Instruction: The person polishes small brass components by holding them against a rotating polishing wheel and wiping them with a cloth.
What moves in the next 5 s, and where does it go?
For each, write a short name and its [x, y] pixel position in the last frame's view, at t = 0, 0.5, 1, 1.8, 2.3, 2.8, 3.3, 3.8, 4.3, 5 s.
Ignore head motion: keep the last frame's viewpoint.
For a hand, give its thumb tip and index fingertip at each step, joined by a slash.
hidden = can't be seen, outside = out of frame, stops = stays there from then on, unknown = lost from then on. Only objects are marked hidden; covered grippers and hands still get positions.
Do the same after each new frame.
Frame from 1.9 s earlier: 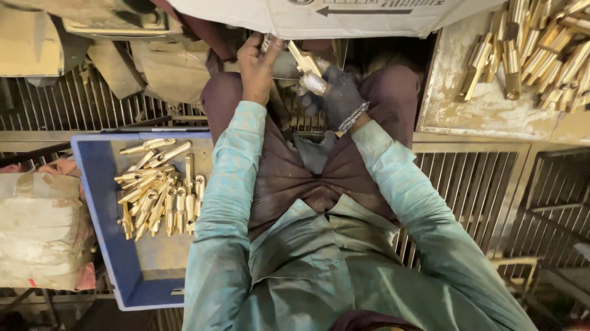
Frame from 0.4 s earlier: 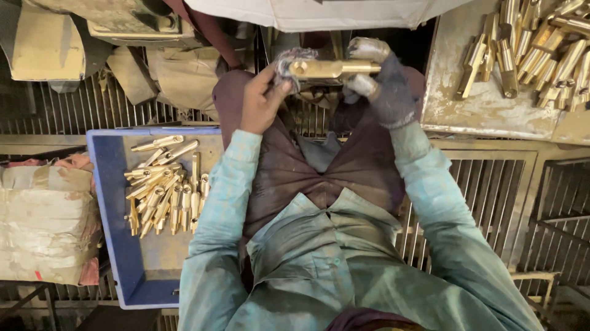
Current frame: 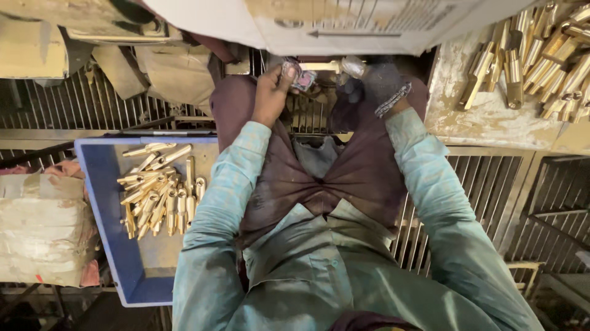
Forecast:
small patterned cloth: [299, 77] [295, 76] [287, 82] [290, 75] [289, 71] [289, 74] [290, 78] [293, 80] [298, 79] [296, 110]
brass component with eye hole: [323, 66] [320, 65] [338, 98] [315, 65] [329, 73] [328, 74] [309, 65] [315, 71] [320, 69] [329, 139]
left hand: [293, 67]/[299, 71] [292, 67]/[296, 67] [290, 101]/[278, 76] [288, 69]/[288, 71] [294, 81]/[290, 67] [294, 82]/[291, 66] [287, 72]/[290, 74] [293, 73]/[293, 74] [297, 76]/[295, 71] [295, 127]/[294, 96]
right hand: [353, 68]/[351, 61] [347, 62]/[345, 60] [353, 104]/[364, 67] [354, 65]/[350, 55] [353, 77]/[342, 70] [347, 80]/[346, 69] [344, 61]/[346, 51] [353, 74]/[351, 62] [349, 78]/[350, 67] [345, 150]/[363, 125]

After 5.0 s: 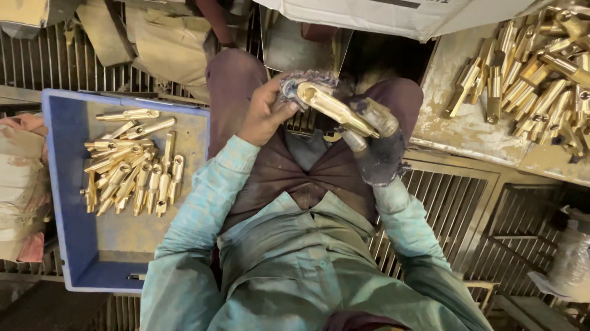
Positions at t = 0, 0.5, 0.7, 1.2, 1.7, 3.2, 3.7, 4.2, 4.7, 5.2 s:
small patterned cloth: [301, 86] [308, 59] [305, 63] [310, 57] [112, 154] [332, 121] [333, 82] [324, 63] [325, 62] [335, 62]
brass component with eye hole: [336, 109] [335, 65] [334, 70] [337, 53] [108, 145] [129, 194] stops
brass component with eye hole: [464, 87] [464, 87] [464, 87] [464, 87] [464, 87] [396, 119] [334, 100] [323, 76] [324, 74] [333, 77]
left hand: [298, 102]/[300, 73] [305, 58]/[310, 54] [303, 60]/[309, 57] [309, 53]/[309, 50] [145, 160]/[125, 146] [325, 138]/[326, 124] [324, 93]/[323, 70] [319, 62]/[322, 61] [322, 59]/[326, 58] [324, 67]/[328, 56]
right hand: [344, 129]/[366, 105] [351, 62]/[349, 48] [356, 75]/[351, 59] [353, 63]/[348, 60] [305, 132]/[312, 128] [441, 136]/[438, 110] [323, 140]/[324, 114] [307, 100]/[310, 90] [311, 102]/[312, 92] [316, 110]/[317, 88]

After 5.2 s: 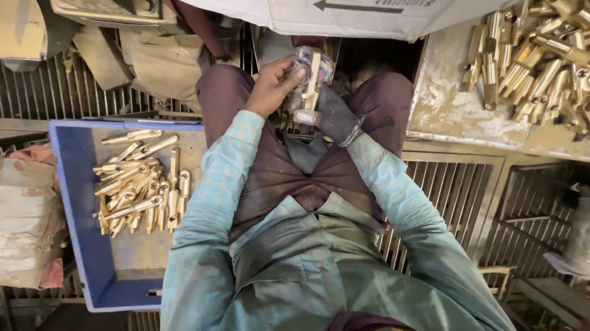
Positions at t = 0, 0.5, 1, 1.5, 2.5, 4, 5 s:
small patterned cloth: [313, 66] [294, 70] [303, 74] [305, 101] [293, 65] [265, 44] [275, 54]
brass component with eye hole: [313, 81] [301, 77] [303, 85] [318, 117] [301, 72] [301, 60] [313, 70]
left hand: [302, 73]/[306, 60] [291, 69]/[298, 72] [290, 72]/[296, 68] [305, 122]/[299, 93] [291, 66]/[296, 72] [272, 40]/[271, 35] [279, 71]/[275, 53]
right hand: [297, 116]/[298, 93] [293, 88]/[284, 89] [298, 107]/[291, 104] [311, 149]/[317, 111] [294, 82]/[285, 89] [308, 68]/[304, 58] [328, 90]/[336, 68]

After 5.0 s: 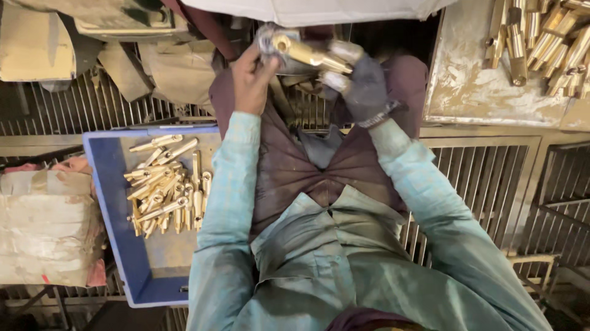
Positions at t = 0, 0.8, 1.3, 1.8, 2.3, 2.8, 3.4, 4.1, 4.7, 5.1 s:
small patterned cloth: [271, 43] [265, 42] [261, 41] [285, 44] [283, 50] [283, 46] [279, 51] [278, 49] [285, 54] [282, 53]
brass component with eye hole: [311, 55] [299, 45] [302, 57] [327, 38] [310, 42] [324, 42] [314, 39] [308, 38] [328, 56] [311, 42]
left hand: [276, 61]/[272, 43] [257, 26]/[246, 18] [264, 55]/[260, 38] [286, 55]/[282, 40] [283, 44]/[285, 46] [286, 57]/[282, 43] [280, 53]/[280, 43] [277, 42]/[281, 46] [286, 75]/[274, 45] [280, 52]/[281, 47]
right hand: [326, 76]/[334, 51] [309, 44]/[301, 49] [323, 74]/[319, 55] [345, 46]/[347, 36] [350, 50]/[346, 38] [343, 51]/[346, 28] [337, 45]/[337, 40] [337, 33]/[332, 36] [344, 73]/[359, 35] [336, 54]/[337, 39]

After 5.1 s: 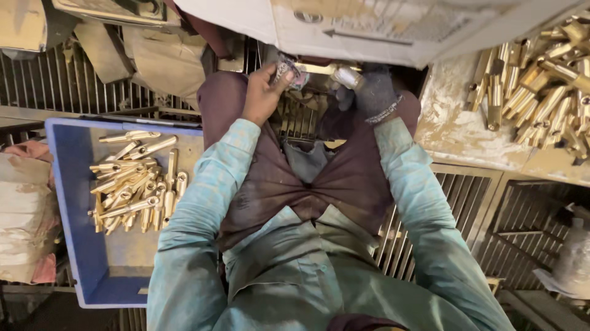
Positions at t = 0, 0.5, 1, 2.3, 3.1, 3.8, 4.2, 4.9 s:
small patterned cloth: [292, 74] [291, 70] [294, 75] [303, 76] [142, 180] [165, 140] [246, 133] [299, 134]
brass component with eye hole: [494, 99] [494, 99] [494, 99] [494, 99] hidden hidden [507, 108] [322, 148]
left hand: [291, 74]/[292, 69] [292, 69]/[291, 64] [295, 72]/[298, 70] [301, 72]/[306, 72] [166, 168]/[153, 165] [171, 148]/[158, 145] [249, 149]/[244, 143] [304, 145]/[302, 125]
right hand: [342, 83]/[345, 70] [348, 82]/[342, 67] [343, 77]/[343, 72] [363, 84]/[361, 80] [288, 179]/[277, 150] [473, 93]/[493, 89] [492, 110]/[533, 94] [324, 194]/[317, 157]

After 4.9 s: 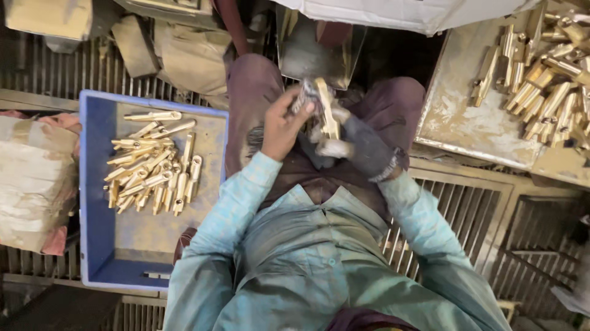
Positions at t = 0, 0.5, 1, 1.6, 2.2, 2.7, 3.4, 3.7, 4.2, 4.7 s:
small patterned cloth: [306, 96] [315, 59] [326, 68] [332, 61] [318, 67] [325, 62] [342, 73] [333, 57] [321, 65] [322, 63]
brass component with eye hole: [327, 110] [321, 70] [325, 87] [328, 79] [322, 67] [325, 65] [339, 89] [331, 66] [322, 67] [323, 67]
left hand: [310, 105]/[310, 89] [317, 59]/[317, 56] [327, 67]/[325, 64] [325, 73]/[323, 55] [315, 67]/[319, 69] [315, 58]/[323, 60] [328, 88]/[328, 66] [324, 63]/[328, 52] [317, 67]/[322, 62] [311, 63]/[319, 60]
right hand: [326, 142]/[322, 113] [306, 101]/[315, 90] [311, 98]/[314, 89] [312, 107]/[316, 92] [308, 78]/[307, 93] [320, 65]/[314, 78] [324, 123]/[328, 94] [313, 94]/[320, 75] [312, 83]/[306, 84] [314, 89]/[307, 78]

